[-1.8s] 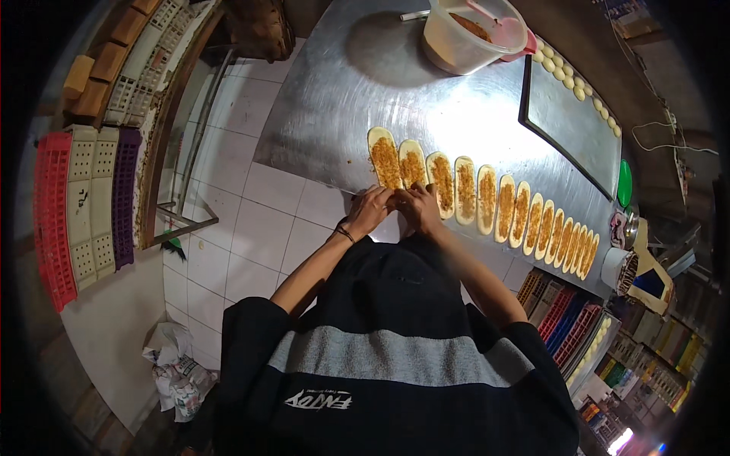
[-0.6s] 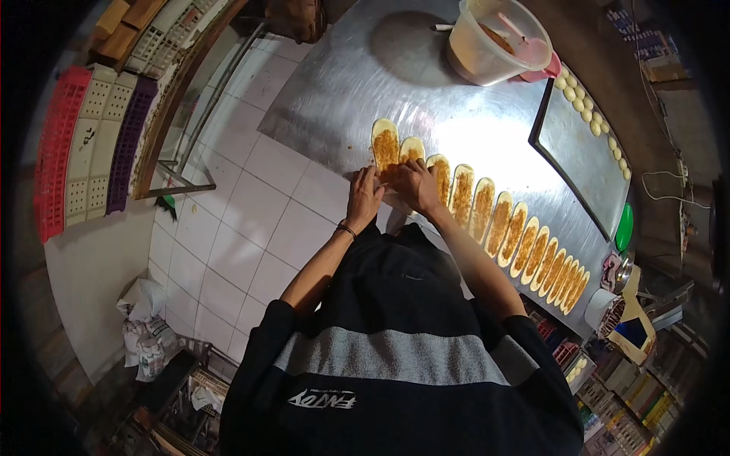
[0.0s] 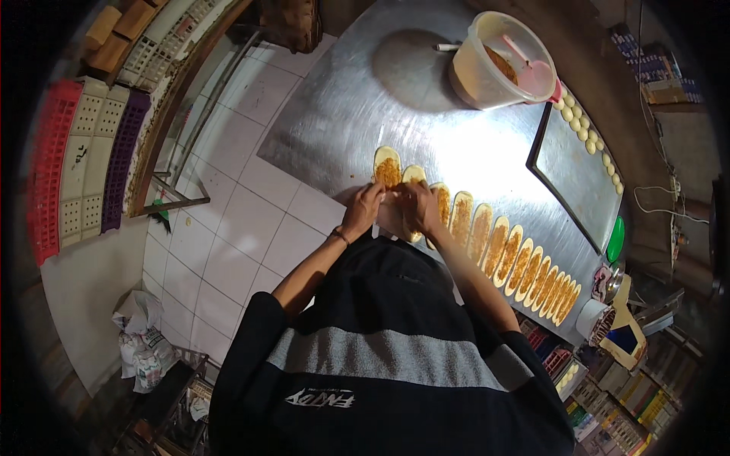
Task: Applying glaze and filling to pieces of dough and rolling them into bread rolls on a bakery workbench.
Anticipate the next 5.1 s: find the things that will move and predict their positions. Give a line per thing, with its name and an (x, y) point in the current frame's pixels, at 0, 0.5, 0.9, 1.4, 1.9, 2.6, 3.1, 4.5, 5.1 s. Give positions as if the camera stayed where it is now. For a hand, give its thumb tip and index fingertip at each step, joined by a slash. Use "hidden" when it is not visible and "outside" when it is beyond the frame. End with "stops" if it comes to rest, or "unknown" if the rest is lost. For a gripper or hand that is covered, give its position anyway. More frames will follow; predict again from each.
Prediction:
filled dough piece: (388, 171) (386, 169) (389, 162) (388, 150) (372, 147) (353, 162) stops
left hand: (383, 195)/(382, 187) (382, 188)/(382, 176) (382, 175)/(383, 162) (376, 154)/(382, 139) (318, 179)/(315, 162) (322, 179)/(318, 163) (400, 226)/(404, 216) (408, 214)/(403, 210) (407, 207)/(404, 197)
right hand: (399, 199)/(396, 189) (398, 189)/(394, 179) (401, 174)/(398, 161) (398, 150)/(394, 141) (379, 158)/(375, 142) (357, 179)/(352, 149) (428, 232)/(429, 226) (419, 215)/(422, 207) (421, 206)/(422, 197)

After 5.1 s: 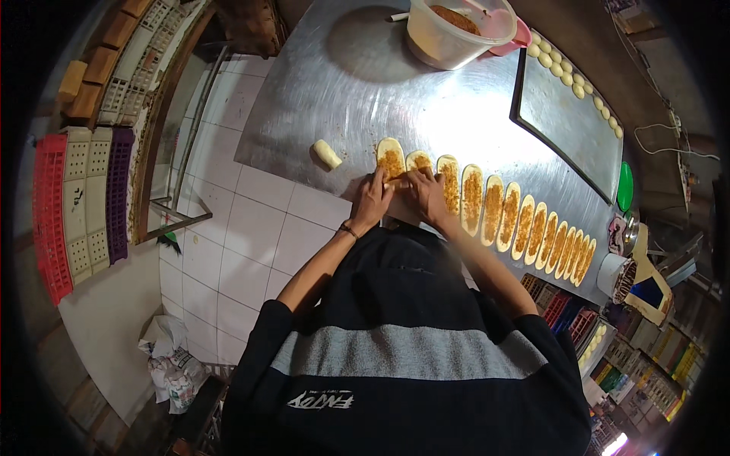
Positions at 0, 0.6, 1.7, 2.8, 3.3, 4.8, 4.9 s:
filled dough piece: (391, 163) (388, 144) (370, 163) (348, 137) stops
filled dough piece: (419, 165) (419, 165) (419, 165) (431, 180) (432, 176) (428, 178) (424, 172)
left hand: (390, 186)/(386, 176) (384, 153)/(384, 141) (314, 160)/(312, 146) (374, 175)/(375, 161) (423, 212)/(427, 198) (426, 205)/(425, 196) (421, 196)/(418, 188)
right hand: (405, 183)/(405, 173) (401, 154)/(399, 144) (375, 175)/(369, 156) (426, 163)/(426, 144) (428, 209)/(431, 201) (436, 203)/(435, 195) (432, 195)/(432, 184)

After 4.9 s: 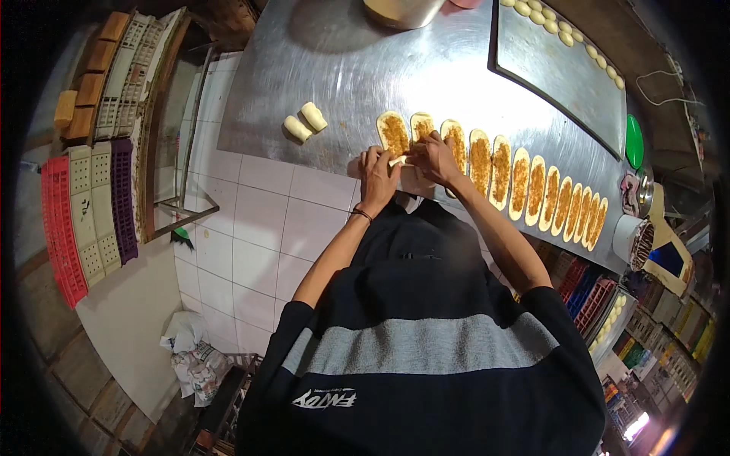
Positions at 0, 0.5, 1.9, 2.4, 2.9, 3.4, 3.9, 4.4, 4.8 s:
filled dough piece: (394, 138) (393, 130) (368, 107) (338, 103) stops
filled dough piece: (422, 131) (422, 131) (422, 131) (422, 131) (427, 142) (432, 163) (437, 145) (429, 139) (422, 127)
left hand: (397, 164)/(393, 157) (395, 151)/(393, 135) (313, 111)/(311, 97) (323, 127)/(322, 113) (418, 185)/(423, 173) (426, 196)/(423, 190) (429, 184)/(429, 174) (426, 174)/(425, 166) (418, 146)/(415, 137)
right hand: (410, 162)/(409, 151) (413, 145)/(410, 134) (376, 118)/(369, 102) (376, 127)/(374, 101) (434, 187)/(436, 177) (434, 201)/(440, 201) (442, 186)/(442, 177) (436, 180)/(434, 167) (430, 150)/(430, 141)

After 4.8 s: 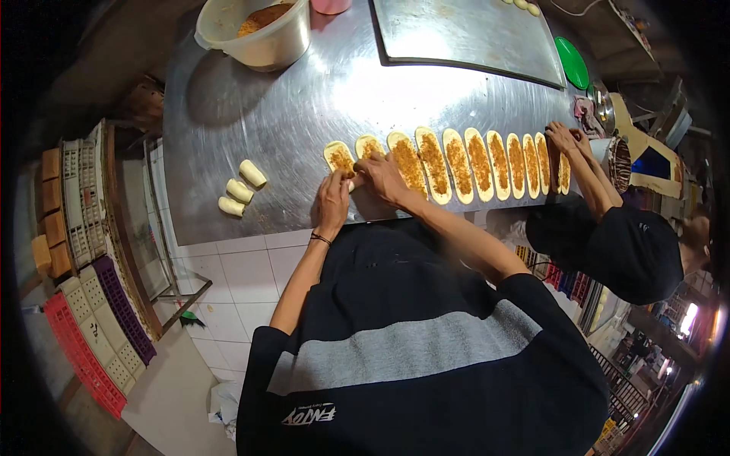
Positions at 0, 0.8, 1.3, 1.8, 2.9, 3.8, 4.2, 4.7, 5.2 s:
filled dough piece: (341, 164) (340, 154) (339, 156) (339, 143) (278, 156) stops
filled dough piece: (371, 152) (371, 152) (371, 152) (371, 152) (395, 191) (385, 180) (390, 179) (386, 174) (381, 169)
left hand: (348, 182)/(342, 174) (335, 162)/(329, 153) (332, 159)/(322, 146) (338, 152)/(333, 135) (315, 204)/(309, 194) (393, 212)/(388, 212) (401, 217)/(399, 213) (392, 200)/(388, 195) (379, 186)/(375, 177)
right hand: (362, 179)/(359, 170) (358, 154)/(352, 139) (353, 146)/(353, 130) (353, 147)/(336, 121) (377, 164)/(378, 154) (405, 211)/(411, 209) (409, 215)/(407, 205) (404, 200)/(403, 192) (397, 183)/(395, 171)

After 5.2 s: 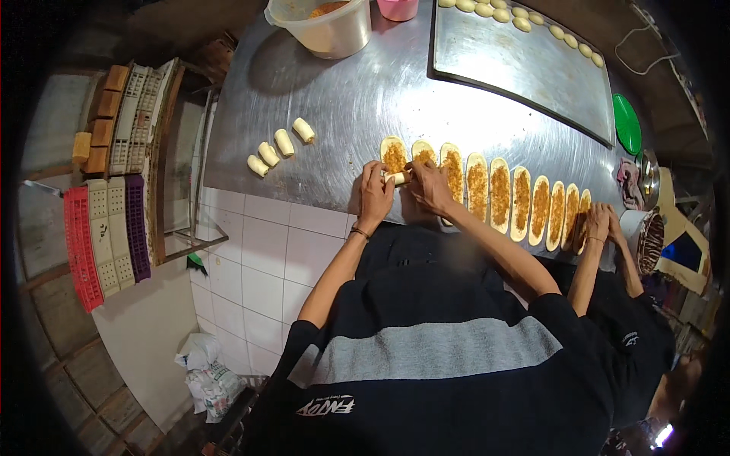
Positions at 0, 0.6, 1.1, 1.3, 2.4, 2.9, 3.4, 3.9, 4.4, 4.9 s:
filled dough piece: (394, 162) (393, 138) (382, 137) (379, 137) (322, 105) stops
filled dough piece: (423, 156) (423, 156) (423, 156) (423, 156) (413, 153) (424, 168) (426, 174) (424, 170) (425, 170) (424, 164)
left hand: (389, 178)/(386, 168) (382, 144)/(371, 124) (369, 132)/(358, 113) (313, 152)/(306, 135) (341, 148)/(347, 141) (422, 216)/(422, 207) (421, 213)/(418, 207) (420, 212)/(421, 197) (423, 202)/(424, 188) (418, 182)/(416, 166)
right hand: (406, 180)/(407, 169) (408, 141)/(411, 131) (399, 133)/(397, 122) (387, 145)/(384, 136) (420, 179)/(423, 168) (430, 216)/(435, 207) (435, 209)/(440, 208) (437, 208)/(438, 199) (438, 199)/(436, 188) (433, 183)/(439, 169)

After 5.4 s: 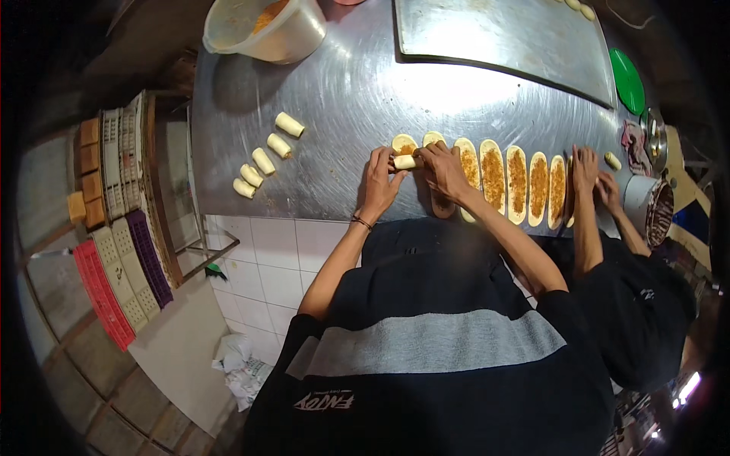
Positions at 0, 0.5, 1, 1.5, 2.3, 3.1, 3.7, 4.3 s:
filled dough piece: (404, 155) (402, 143) (393, 139) (374, 136) (305, 111) stops
filled dough piece: (440, 188) (440, 188) (440, 188) (440, 188) (430, 166) (440, 183) (440, 178) (437, 168)
left hand: (401, 167)/(395, 154) (394, 148)/(381, 130) (357, 152)/(340, 139) (281, 199)/(271, 187) (306, 175)/(307, 163) (444, 229)/(446, 222) (444, 222)/(442, 213) (440, 203)/(437, 190)
right hand: (420, 166)/(419, 159) (416, 143)/(413, 133) (400, 146)/(396, 134) (369, 141)/(379, 127) (427, 181)/(429, 170) (455, 224)/(460, 228) (454, 219)/(452, 208) (449, 198)/(451, 191)

